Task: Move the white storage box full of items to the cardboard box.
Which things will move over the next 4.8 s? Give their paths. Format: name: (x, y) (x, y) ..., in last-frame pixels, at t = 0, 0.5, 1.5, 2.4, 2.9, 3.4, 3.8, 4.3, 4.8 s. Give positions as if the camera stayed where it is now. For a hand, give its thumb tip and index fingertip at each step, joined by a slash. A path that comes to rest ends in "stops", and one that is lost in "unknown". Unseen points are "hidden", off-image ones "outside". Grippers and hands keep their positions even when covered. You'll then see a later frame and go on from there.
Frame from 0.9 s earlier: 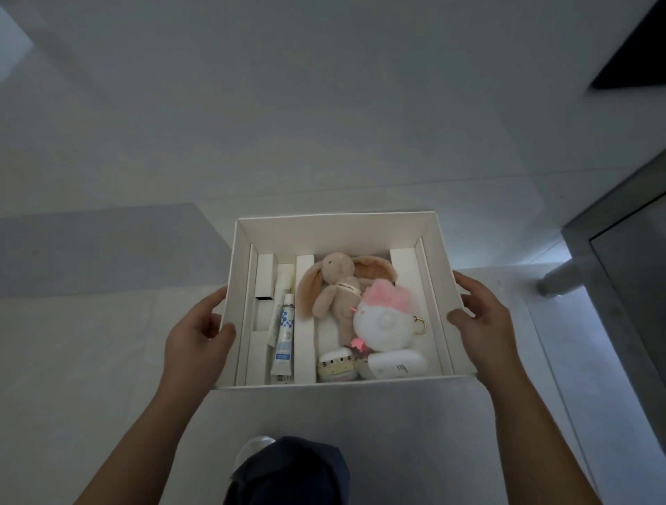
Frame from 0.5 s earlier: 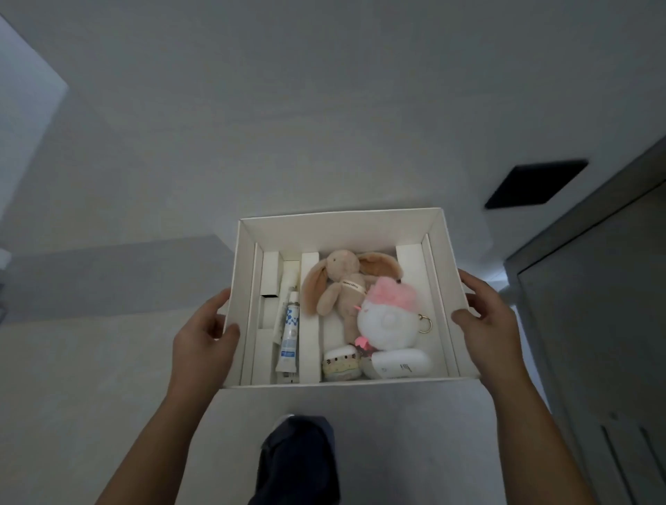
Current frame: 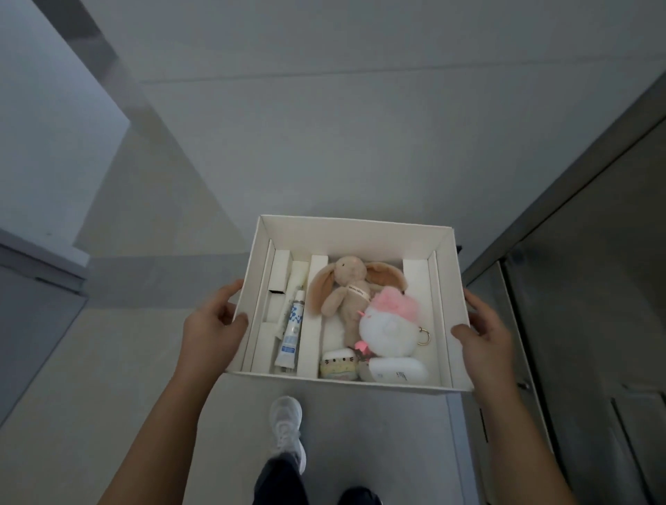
white storage box with toys and toiletries: (353, 305) (313, 370) outside outside hidden hidden hidden hidden hidden
left hand: (238, 314)/(246, 279) (121, 423)/(122, 362) outside unknown
right hand: (454, 329)/(455, 287) (510, 388)/(486, 308) outside outside unknown

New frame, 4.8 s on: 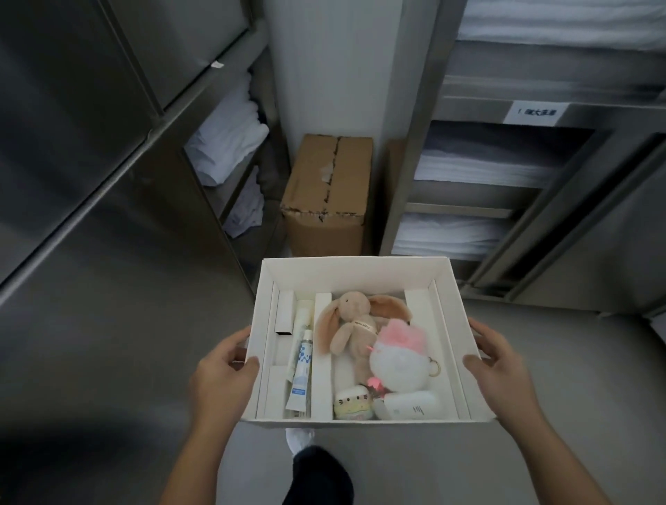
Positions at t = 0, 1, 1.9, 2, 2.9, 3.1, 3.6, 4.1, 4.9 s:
white storage box with toys and toiletries: (362, 340) (325, 156) (325, 162) (326, 165) (325, 159) (325, 159) (326, 158) (331, 145) (335, 125)
left hand: (253, 359)/(256, 327) (262, 168)/(263, 147) (282, 168)/(281, 160) (283, 170)/(282, 162) (289, 178)/(283, 169) (286, 179)/(281, 172) (286, 178)/(279, 172) (292, 162)/(288, 157) (300, 140)/(297, 135)
right hand: (469, 360)/(458, 317) (380, 163)/(381, 145) (366, 170)/(367, 160) (366, 173)/(368, 162) (352, 180)/(365, 170) (351, 181)/(365, 168) (354, 177)/(369, 167) (356, 162)/(371, 154) (359, 139)/(374, 132)

